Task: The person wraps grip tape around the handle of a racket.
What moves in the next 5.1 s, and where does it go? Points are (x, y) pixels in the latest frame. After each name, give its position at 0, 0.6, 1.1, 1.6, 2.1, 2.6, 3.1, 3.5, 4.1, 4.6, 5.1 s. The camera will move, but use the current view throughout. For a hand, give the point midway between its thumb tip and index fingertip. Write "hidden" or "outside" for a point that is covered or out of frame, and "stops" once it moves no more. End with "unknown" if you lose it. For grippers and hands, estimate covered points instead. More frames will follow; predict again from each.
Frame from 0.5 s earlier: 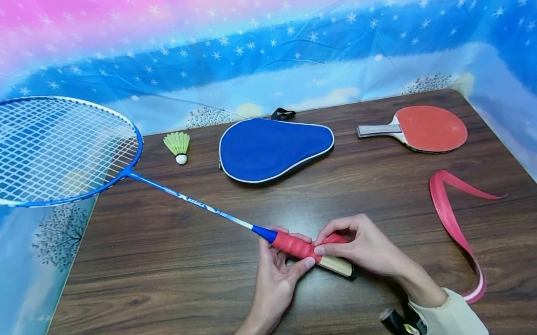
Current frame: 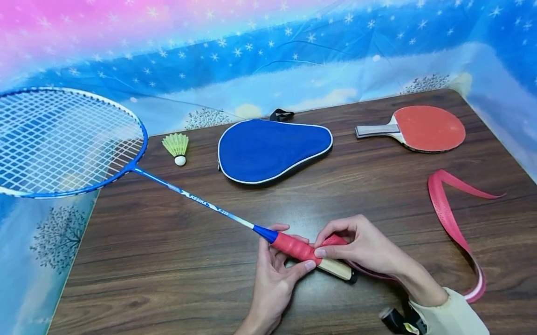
blue and white badminton racket: (164, 183) (169, 172) (169, 171) (163, 180) (163, 179) (166, 173) (167, 168) (168, 173) (174, 173) (184, 174) (176, 175)

